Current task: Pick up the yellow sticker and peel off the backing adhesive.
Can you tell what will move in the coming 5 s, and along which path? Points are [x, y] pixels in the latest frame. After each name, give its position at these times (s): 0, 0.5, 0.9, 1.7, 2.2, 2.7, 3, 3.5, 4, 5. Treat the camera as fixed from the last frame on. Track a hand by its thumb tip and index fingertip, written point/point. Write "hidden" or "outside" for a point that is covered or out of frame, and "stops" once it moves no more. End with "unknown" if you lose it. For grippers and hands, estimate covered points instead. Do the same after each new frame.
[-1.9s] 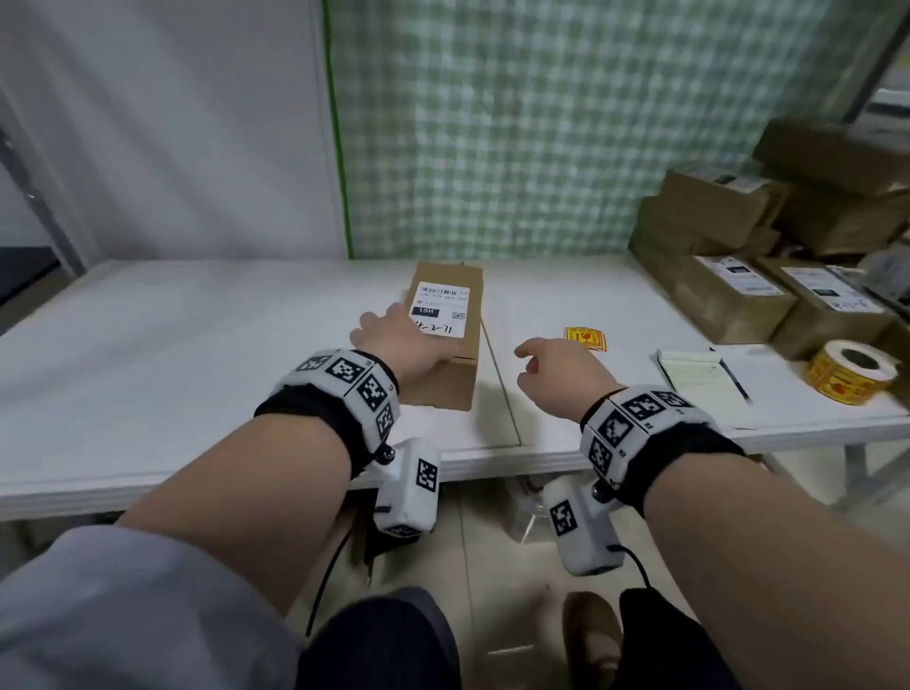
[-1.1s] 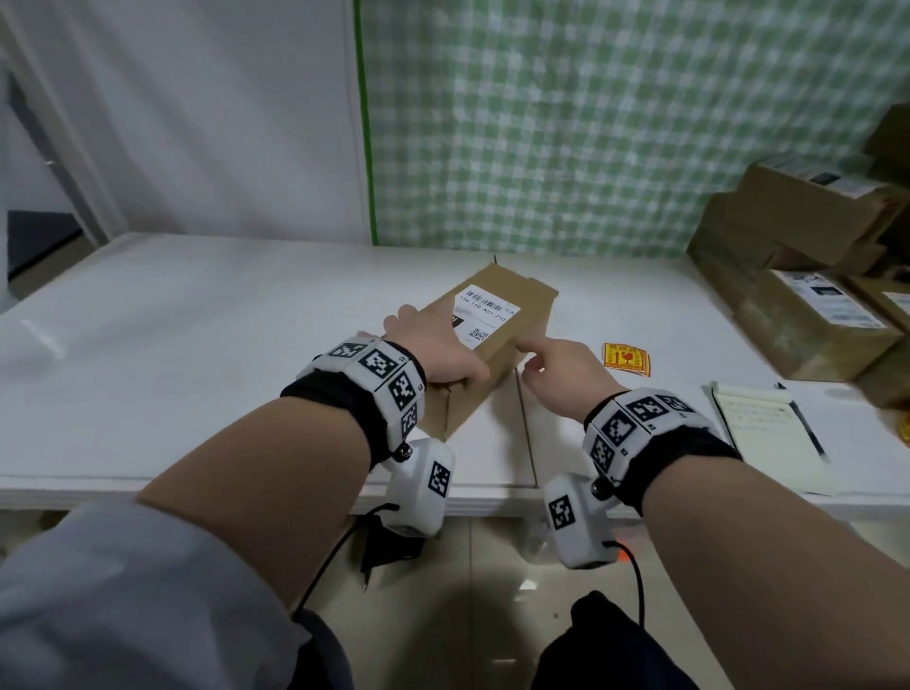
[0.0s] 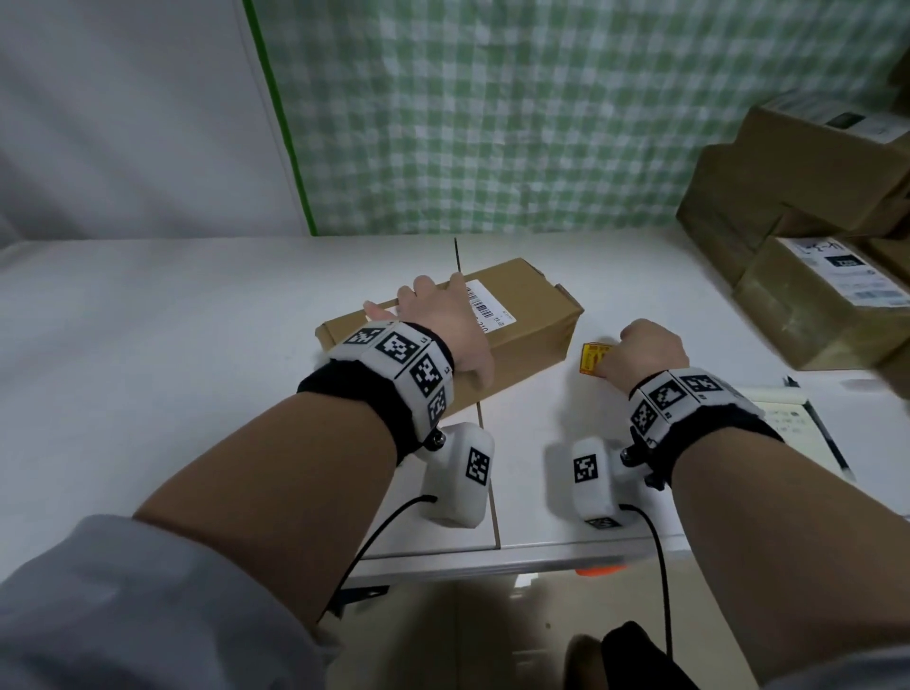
cardboard box with white shipping label: [462, 337] [462, 377] [439, 464] stops
yellow fragile sticker: [597, 357] [626, 351] [568, 400] [495, 403] [530, 461] [526, 423] [530, 418] [515, 430] [510, 448] [606, 432]
white sticker backing paper: hidden hidden hidden hidden hidden [522, 415] [524, 410] [508, 422] [505, 443] [507, 414]
left hand: [488, 386]/[458, 286] [470, 427]/[461, 304] [544, 389]/[540, 371] [481, 397]/[495, 372] [530, 430]/[533, 442] [490, 392]/[505, 422] [499, 396]/[511, 426] [492, 409]/[495, 430] [500, 411]/[498, 428] [479, 388]/[490, 405]
right hand: [615, 362]/[622, 353] [619, 370]/[618, 353] [560, 409]/[571, 367] [524, 439]/[525, 458] [528, 445]/[533, 473] [550, 426]/[549, 445] [523, 422]/[528, 437] [516, 435]/[539, 455] [504, 427]/[510, 432] [614, 412]/[606, 414]

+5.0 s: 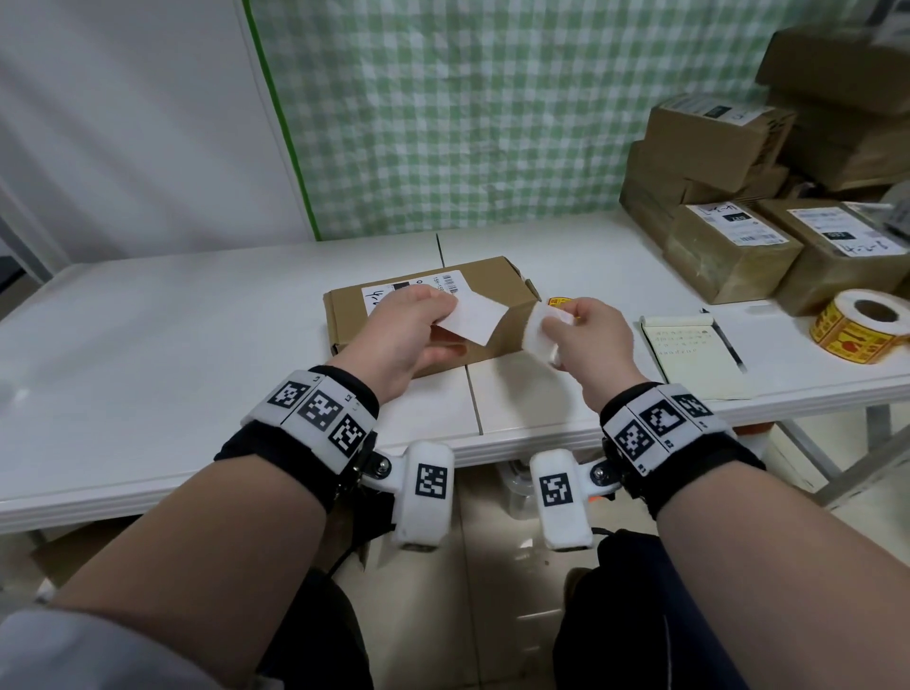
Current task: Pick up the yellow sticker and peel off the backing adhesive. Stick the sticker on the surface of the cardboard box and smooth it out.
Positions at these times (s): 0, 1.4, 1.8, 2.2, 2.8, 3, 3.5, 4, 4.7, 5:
yellow fragile sticker: [545, 331] [476, 327] [460, 348] stops
left hand: [452, 303]/[459, 308] [417, 294]/[419, 295] [398, 316]/[422, 308] [396, 315]/[421, 309] [398, 315]/[422, 309] [404, 315]/[419, 309] stops
right hand: [551, 320]/[544, 320] [497, 333]/[501, 335] [476, 358]/[481, 356] [471, 354]/[473, 353] [486, 311]/[508, 311] [446, 314]/[475, 272] [456, 341]/[465, 285] [444, 332]/[462, 285] [432, 364]/[447, 300] [461, 352]/[468, 291]

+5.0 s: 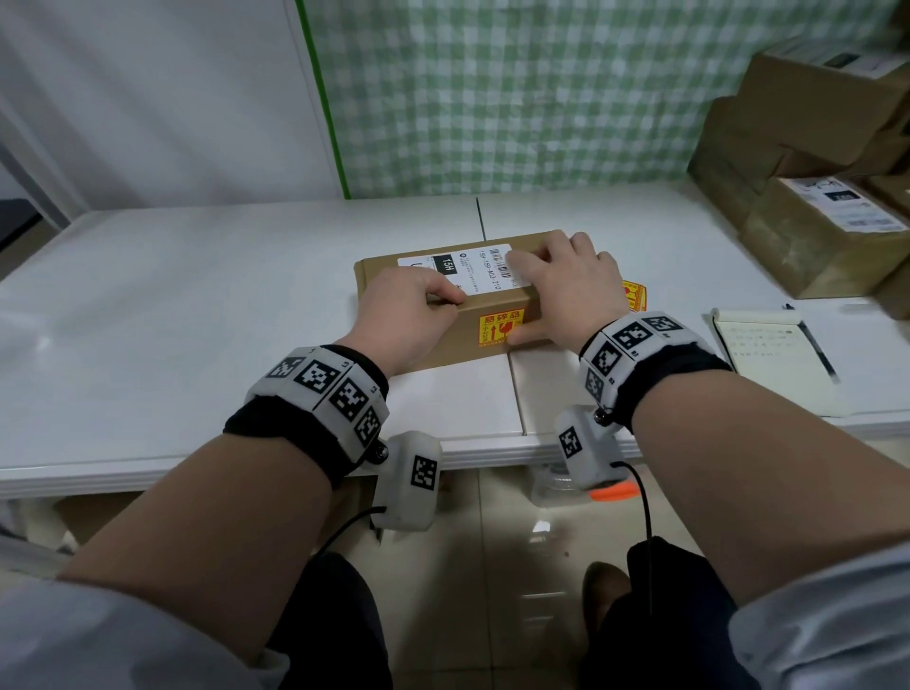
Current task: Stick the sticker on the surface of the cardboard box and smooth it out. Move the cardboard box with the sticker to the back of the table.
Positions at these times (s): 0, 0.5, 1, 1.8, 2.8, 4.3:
cardboard box with white shipping label: [472, 299] [470, 301] [466, 252] [463, 252] [469, 276] [478, 181]
yellow fragile sticker: [500, 326] [494, 327] [493, 226] [482, 240] [499, 292] [489, 148]
left hand: [450, 299]/[466, 292] [451, 334]/[417, 256] [429, 239]/[410, 237] [429, 242]/[402, 236] [399, 324]/[372, 231] [411, 190]/[405, 143]
right hand: [505, 338]/[517, 268] [472, 316]/[477, 268] [421, 303]/[447, 204] [485, 293]/[491, 187] [549, 267]/[584, 216] [540, 187]/[554, 155]

